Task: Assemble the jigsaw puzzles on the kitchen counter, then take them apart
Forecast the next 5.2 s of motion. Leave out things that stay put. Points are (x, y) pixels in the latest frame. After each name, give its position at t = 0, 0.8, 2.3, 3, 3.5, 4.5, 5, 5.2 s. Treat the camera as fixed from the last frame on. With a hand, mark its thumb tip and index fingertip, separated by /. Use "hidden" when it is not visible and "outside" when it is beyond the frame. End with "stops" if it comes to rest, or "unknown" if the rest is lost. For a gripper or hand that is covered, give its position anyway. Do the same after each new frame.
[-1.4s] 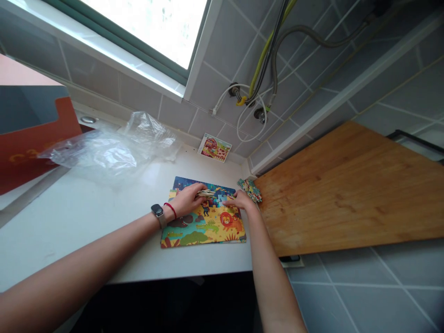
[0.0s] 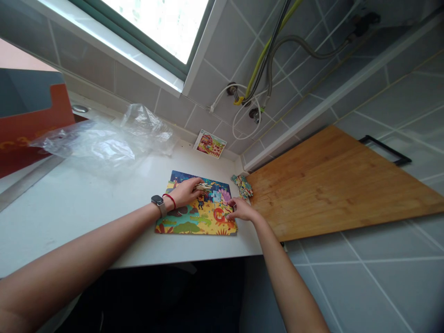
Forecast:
lion jigsaw pieces: (223, 216) (221, 214) (218, 194) hidden hidden hidden hidden hidden
left hand: (201, 191)/(202, 190) (201, 191)/(202, 190) (204, 190)/(206, 185) (204, 196)/(206, 180) (206, 201)/(206, 193) stops
right hand: (227, 220)/(229, 206) (218, 216)/(222, 211) (216, 200)/(221, 193) (210, 182)/(208, 181) (225, 235)/(224, 214) (223, 234)/(223, 220) (221, 234)/(225, 222) (223, 229)/(225, 221)

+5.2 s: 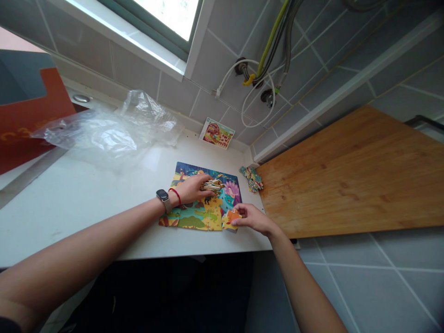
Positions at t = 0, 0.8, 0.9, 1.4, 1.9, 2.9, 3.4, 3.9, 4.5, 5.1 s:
stack of yellow jigsaw pieces: (212, 185) (209, 177) (209, 175) (209, 174) (211, 182) (213, 189) (231, 173) (232, 177) (225, 180) (232, 178)
orange and yellow jigsaw corner section: (232, 220) (224, 207) (222, 205) (221, 199) (225, 183) hidden hidden hidden hidden hidden
left hand: (214, 192)/(212, 185) (214, 183)/(208, 180) (213, 180)/(207, 178) (213, 178)/(207, 177) (213, 192)/(212, 183) (205, 199)/(216, 172) (206, 210)/(213, 179) (207, 201)/(217, 186) (213, 183)/(204, 176) (175, 218)/(190, 182)
right hand: (230, 224)/(233, 214) (219, 215)/(221, 201) (216, 213)/(218, 196) (215, 209)/(219, 195) (226, 178)/(223, 181) (204, 195)/(209, 181) (231, 172)/(230, 170) (234, 173)/(231, 173) (226, 181)/(221, 174) (236, 176)/(231, 175)

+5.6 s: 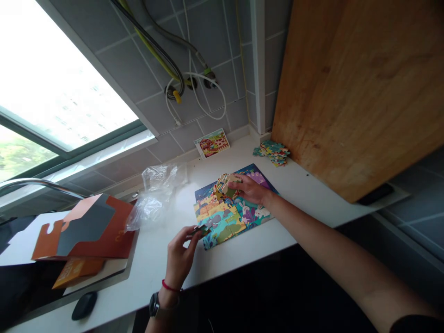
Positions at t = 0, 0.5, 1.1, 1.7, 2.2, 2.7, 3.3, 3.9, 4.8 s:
stack of yellow jigsaw pieces: (226, 186) (233, 182) (230, 188) (230, 188) (233, 181) stops
yellow safari jigsaw section: (220, 220) (220, 220) (220, 220) (220, 220) (209, 207) (211, 211) (208, 219) (216, 217) (214, 206)
jigsaw corner piece with red plant: (203, 230) (226, 184) hidden hidden hidden hidden hidden hidden hidden
left hand: (201, 231)/(201, 231) (232, 187)/(227, 187) (206, 219)/(201, 195) (203, 220)/(200, 195) (202, 219)/(199, 200) (205, 213)/(201, 214) (207, 227)/(206, 211) (206, 207)/(206, 204) (206, 208)/(214, 207)
right hand: (229, 184)/(225, 179) (231, 176)/(226, 173) (226, 196)/(222, 175) (226, 195)/(223, 177) (228, 187)/(227, 171) stops

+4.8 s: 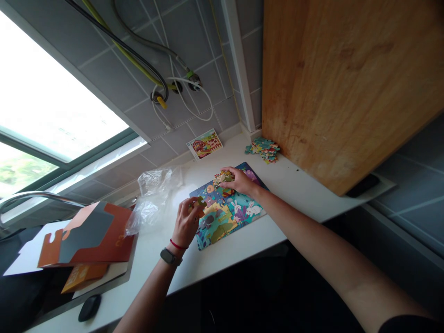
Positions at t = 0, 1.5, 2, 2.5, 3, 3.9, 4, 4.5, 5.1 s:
yellow safari jigsaw section: (204, 207) (206, 211) (206, 214) (198, 221) (197, 224) (210, 218) (210, 218) (214, 212) (216, 208)
left hand: (198, 210)/(205, 208) (212, 213)/(209, 197) (209, 216)/(206, 202) (197, 223)/(197, 212) (195, 232)/(192, 221) (209, 220)/(204, 211) (209, 219)/(205, 208) (214, 212)/(212, 205) (220, 210)/(216, 203)

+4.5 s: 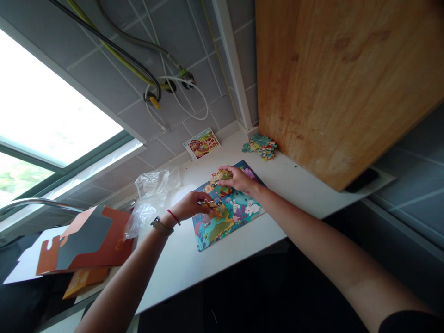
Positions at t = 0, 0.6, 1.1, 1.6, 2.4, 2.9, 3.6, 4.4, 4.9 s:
yellow safari jigsaw section: (213, 212) (215, 208) (209, 203) (223, 223) (213, 226) (213, 235) (211, 191) hidden hidden
left hand: (212, 212)/(210, 206) (218, 210)/(215, 203) (210, 205)/(206, 194) (226, 224)/(224, 214) (213, 231)/(213, 217) (213, 237)/(210, 227) (218, 195)/(209, 178) (210, 194)/(196, 175) unknown
right hand: (216, 185)/(216, 171) (215, 183)/(217, 170) (216, 182)/(218, 169) (217, 182)/(219, 169) (216, 182)/(218, 169) (217, 182)/(219, 169) (216, 182)/(215, 167) (213, 195)/(213, 174) (217, 176)/(221, 163)

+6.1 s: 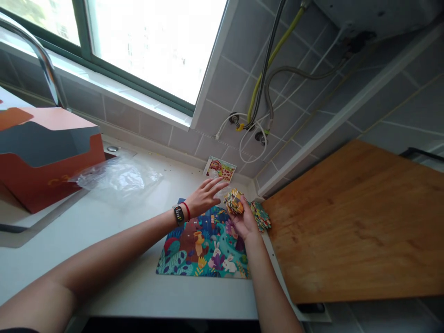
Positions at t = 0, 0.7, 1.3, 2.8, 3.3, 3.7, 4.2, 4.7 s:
stack of yellow jigsaw pieces: (234, 202) (239, 190) (236, 187) (172, 173) stops
small clear plastic bag: (217, 180) (220, 179) (216, 177) (175, 164) stops
left hand: (218, 201)/(217, 206) (211, 188)/(213, 194) (218, 189)/(220, 196) (230, 185)/(248, 154) unknown
right hand: (239, 195)/(237, 195) (233, 188)/(245, 180) (228, 183)/(243, 179) (233, 213)/(231, 212) (231, 214)/(229, 213) (229, 215)/(227, 213) (230, 214)/(228, 212) (239, 214)/(237, 212)

